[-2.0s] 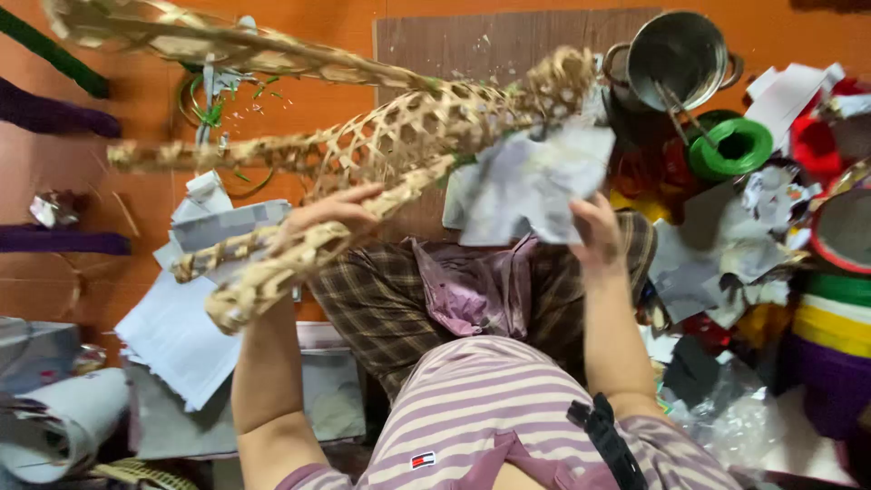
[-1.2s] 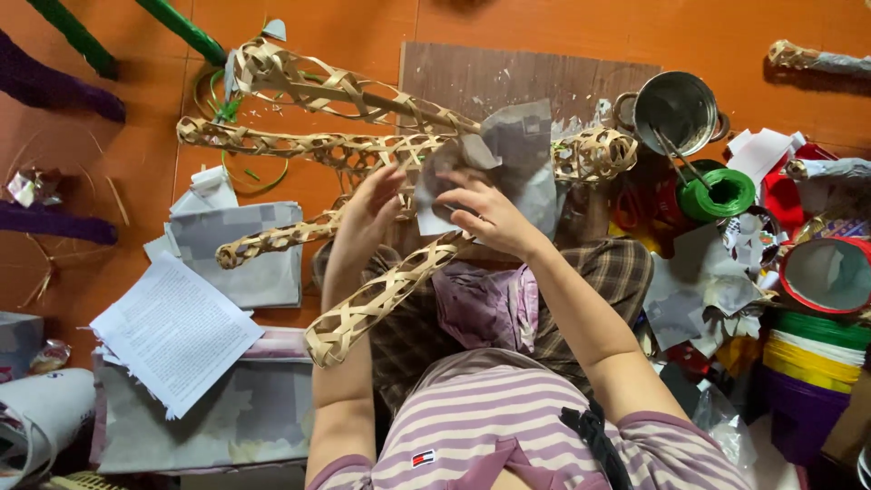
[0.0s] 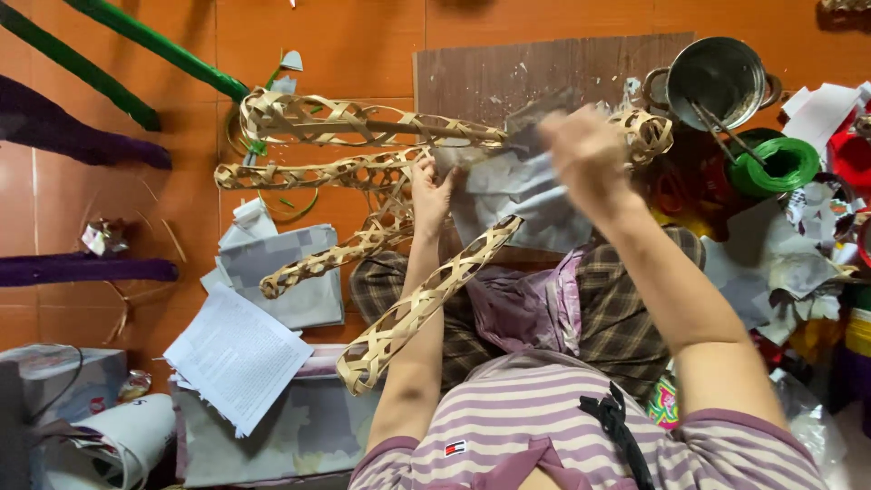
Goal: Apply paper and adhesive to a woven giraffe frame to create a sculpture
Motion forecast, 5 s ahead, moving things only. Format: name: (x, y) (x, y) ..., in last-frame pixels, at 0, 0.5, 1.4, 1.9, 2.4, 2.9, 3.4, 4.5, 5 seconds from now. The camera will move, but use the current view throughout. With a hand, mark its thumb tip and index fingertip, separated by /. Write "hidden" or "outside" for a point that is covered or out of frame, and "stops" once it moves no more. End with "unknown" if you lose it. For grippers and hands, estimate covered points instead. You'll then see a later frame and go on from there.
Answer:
woven bamboo giraffe frame: (415, 177) (426, 174) (424, 180) (430, 168) (427, 154) (419, 156) (425, 172) (441, 190) (441, 196)
grey patterned paper sheet: (506, 180) (508, 164) (498, 152) (515, 143) (497, 102) (486, 110) (504, 147) (523, 179) (517, 182)
left hand: (460, 169)/(455, 160) (459, 148)/(422, 104) (469, 166)/(471, 137) (487, 137)/(479, 135) (496, 144)/(483, 114) (526, 180)/(500, 143) (495, 145)/(468, 109) (520, 164)/(510, 156) (515, 173)/(513, 128)
right hand: (568, 114)/(556, 145) (511, 195)/(500, 144) (506, 188)/(493, 140) (512, 185)/(501, 132) (504, 118)/(506, 75) (501, 112)/(504, 72) (508, 156)/(509, 112) (541, 139)/(544, 125) (513, 170)/(500, 158)

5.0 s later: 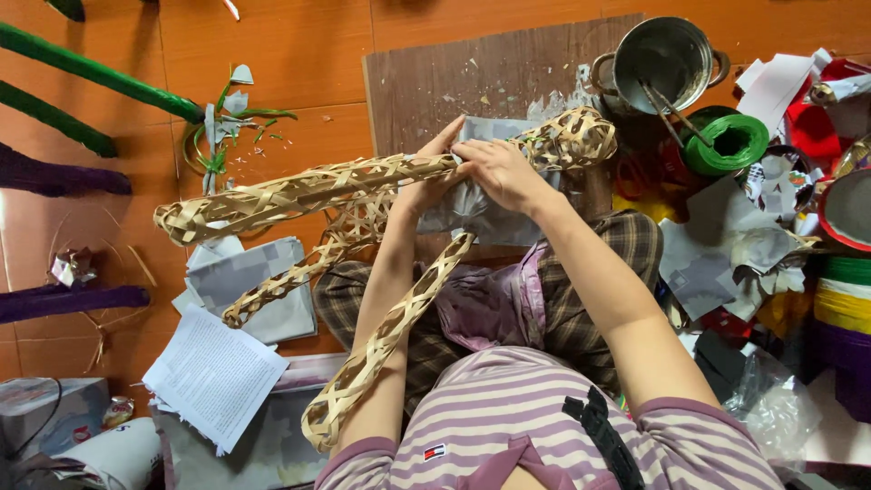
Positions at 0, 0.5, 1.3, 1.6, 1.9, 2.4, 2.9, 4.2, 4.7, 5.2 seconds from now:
woven bamboo giraffe frame: (401, 197) (413, 177) (386, 120) (393, 128) (401, 142) (286, 23) (366, 167) (311, 61) stops
grey patterned paper sheet: (476, 177) (469, 175) (390, 100) (398, 117) (410, 132) (191, 19) (318, 169) (265, 56) stops
grey patterned paper sheet: (506, 210) (506, 210) (506, 210) (506, 210) (506, 210) (506, 210) (506, 210) (506, 166) (506, 170) (479, 177)
metal glue tongs: (672, 113) (672, 113) (672, 113) (672, 113) (672, 113) (672, 113) (672, 113) (662, 84) (639, 89) (496, 211)
left hand: (474, 167)/(468, 122) (461, 134)/(465, 122) (309, 65)/(338, 39) (324, 86)/(347, 63) (344, 89)/(361, 72) (176, 85)/(47, 37) (268, 189)/(292, 172) (454, 229)/(444, 231) (445, 224)/(442, 222) (441, 225)/(437, 221)
right hand: (468, 165)/(457, 154) (427, 161)/(437, 114) (453, 173)/(464, 120) (471, 150)/(463, 116) (461, 157)/(472, 116) (486, 201)/(456, 209) (515, 272)/(499, 266) (679, 115)/(685, 103) (649, 140)/(642, 135) (539, 248)/(522, 224)

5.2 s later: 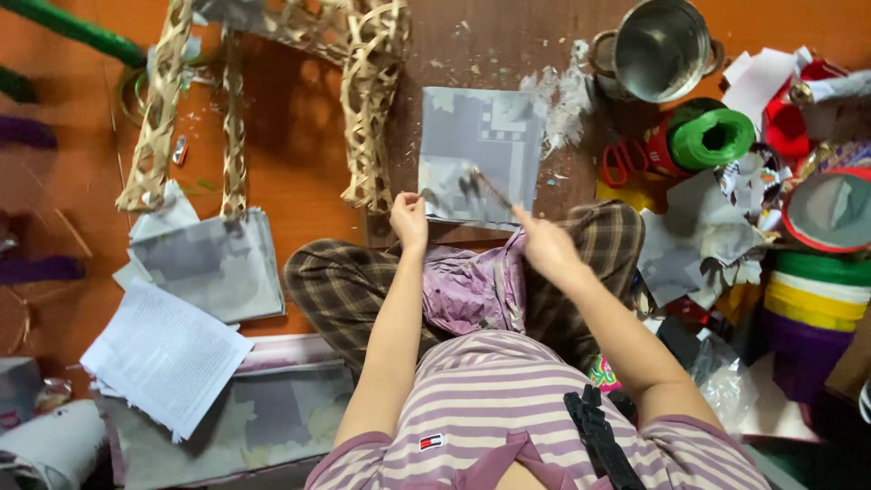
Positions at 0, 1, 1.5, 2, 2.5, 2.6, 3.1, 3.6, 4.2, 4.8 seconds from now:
woven bamboo giraffe frame: (279, 20) (279, 20) (279, 20) (279, 20) (279, 20) (279, 20) (279, 20) (279, 20) (283, 43) (317, 71)
grey patterned paper sheet: (479, 155) (455, 156) (446, 162) (455, 143) (463, 146) (467, 147) (485, 156) (446, 176) (474, 295) (418, 181)
metal glue tongs: (495, 193) (455, 229) (445, 150) (540, 156) (495, 133) (577, 91) (657, 86) stops
left hand: (422, 199)/(418, 195) (420, 189)/(423, 186) (416, 192)/(419, 190) (413, 178)/(416, 176) (419, 173)/(419, 168) (420, 172)/(421, 168) (438, 182)/(438, 180) (391, 186)/(399, 186) (412, 161)/(400, 142) (376, 164)/(381, 162)
right hand: (529, 228)/(512, 202) (500, 277)/(488, 252) (477, 189)/(468, 166) (577, 169)/(570, 163) (533, 150)/(526, 145) (565, 127)/(562, 124) (672, 111)/(646, 105) (478, 166)/(468, 169) (547, 243)/(510, 252) (432, 88)/(441, 82)

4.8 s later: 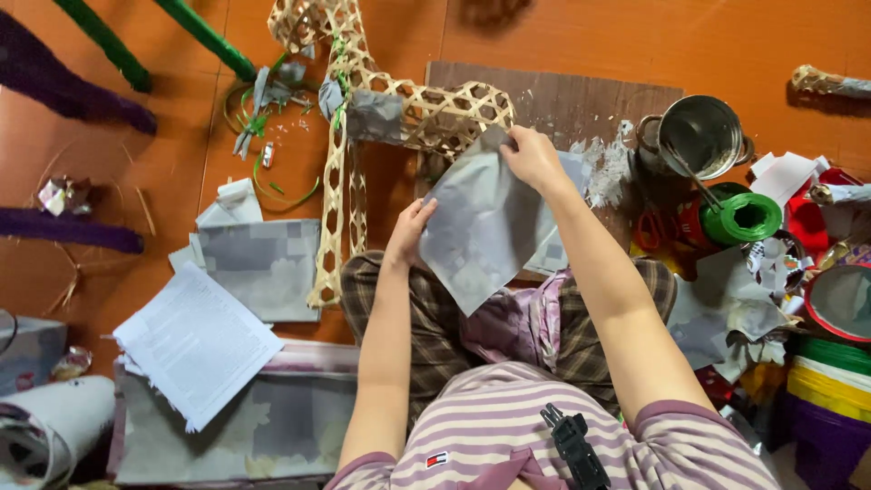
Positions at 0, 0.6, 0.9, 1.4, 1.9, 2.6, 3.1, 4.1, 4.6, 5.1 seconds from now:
woven bamboo giraffe frame: (415, 116) (422, 114) (429, 103) (430, 102) (442, 98) (409, 115) (406, 140) (418, 119) (402, 112) (396, 89)
grey patterned paper sheet: (483, 220) (505, 207) (509, 194) (526, 184) (497, 196) (482, 180) (480, 181) (498, 186) (491, 183) (481, 140)
left hand: (436, 203)/(440, 203) (451, 190)/(451, 191) (452, 178)/(451, 176) (452, 168)/(455, 173) (443, 176)/(442, 163) (487, 180)/(461, 157) (484, 186)/(470, 171) (482, 172)/(486, 179) (479, 168)/(477, 174) (466, 160)/(472, 156)
right hand: (501, 149)/(508, 146) (510, 130)/(527, 117) (511, 98)/(517, 105) (484, 146)/(517, 120) (491, 160)/(539, 136) (487, 211)/(475, 222) (474, 248)/(463, 205) (474, 269)/(468, 260) (515, 213)/(498, 210) (471, 153)/(481, 151)

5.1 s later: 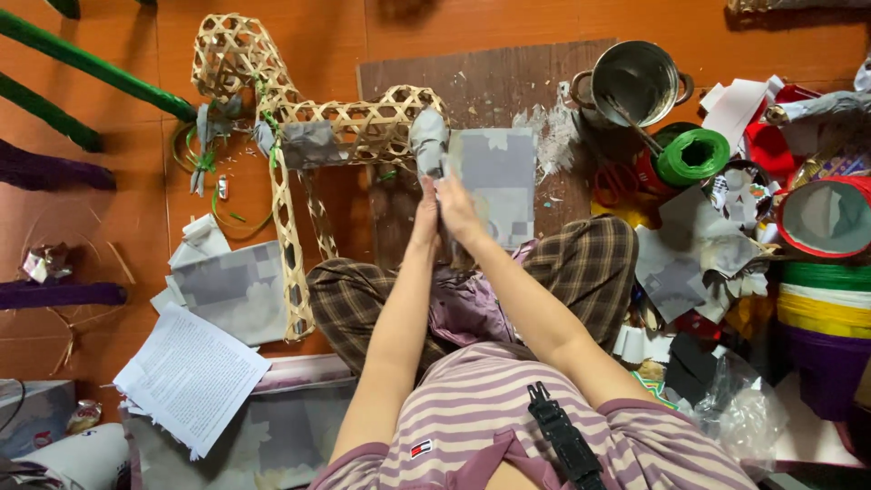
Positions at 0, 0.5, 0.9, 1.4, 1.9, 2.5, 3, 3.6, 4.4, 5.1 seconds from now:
woven bamboo giraffe frame: (340, 132) (341, 115) (336, 110) (318, 99) (315, 45) (304, 69) stops
grey patterned paper sheet: (434, 166) (430, 162) (424, 139) (411, 134) (381, 117) stops
grey patterned paper sheet: (495, 184) (495, 184) (495, 184) (495, 184) (495, 184) (501, 176) (475, 166) (457, 170) stops
metal glue tongs: (633, 125) (633, 125) (633, 125) (633, 125) (633, 125) (639, 93) (599, 131) (432, 186) (466, 255) (494, 161)
left hand: (428, 183)/(436, 175) (407, 178)/(446, 175) (431, 179)/(450, 183) (402, 167)/(429, 178) (367, 177)/(398, 169) (450, 240)/(438, 238) (437, 230)/(438, 233) (439, 225)/(431, 224) (445, 229)/(447, 230) (439, 226)/(441, 225)
right hand: (432, 175)/(442, 169) (434, 151)/(444, 132) (401, 156)/(437, 108) (464, 142)/(482, 123) (509, 194)/(506, 181) (638, 118)/(634, 125) (606, 195)/(598, 185) (472, 225)/(457, 197) (493, 289)/(484, 287) (501, 191)/(497, 187)

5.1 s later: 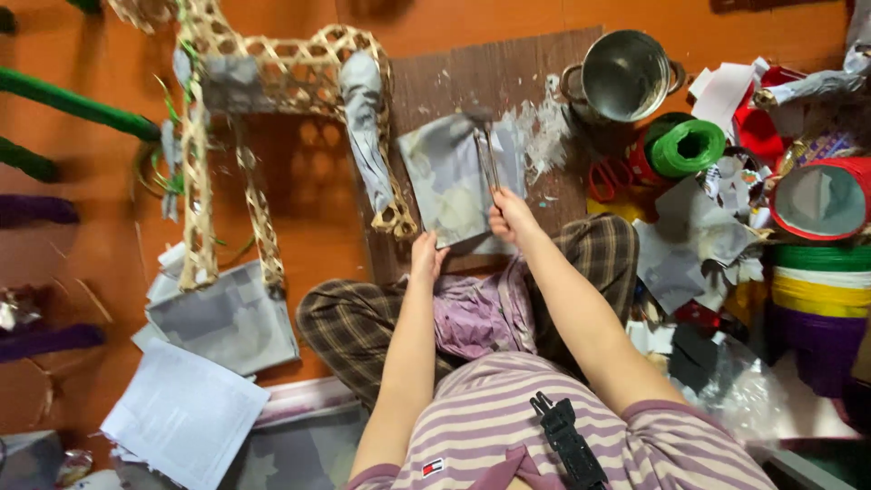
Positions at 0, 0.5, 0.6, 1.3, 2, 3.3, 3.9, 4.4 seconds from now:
woven bamboo giraffe frame: (279, 75) (279, 75) (279, 75) (279, 75) (266, 84) (377, 89) (383, 85) (389, 106)
grey patterned paper sheet: (456, 177) (458, 178) (458, 178) (467, 174) (528, 208) (426, 216) (389, 204) (398, 218)
metal glue tongs: (487, 161) (498, 186) (497, 154) (617, 108) stops
left hand: (432, 228)/(434, 227) (432, 223)/(429, 222) (433, 222)/(433, 221) (447, 227)/(449, 231) (189, 263)/(201, 254) (348, 236)/(343, 220) (345, 151)/(326, 126) (344, 151)/(334, 120)
right hand: (495, 190)/(490, 186) (522, 223)/(509, 200) (522, 194)/(514, 169) (515, 211)/(501, 205) (546, 222)/(538, 220) (354, 154)/(367, 149) (323, 113)/(328, 109) (356, 207)/(362, 159)

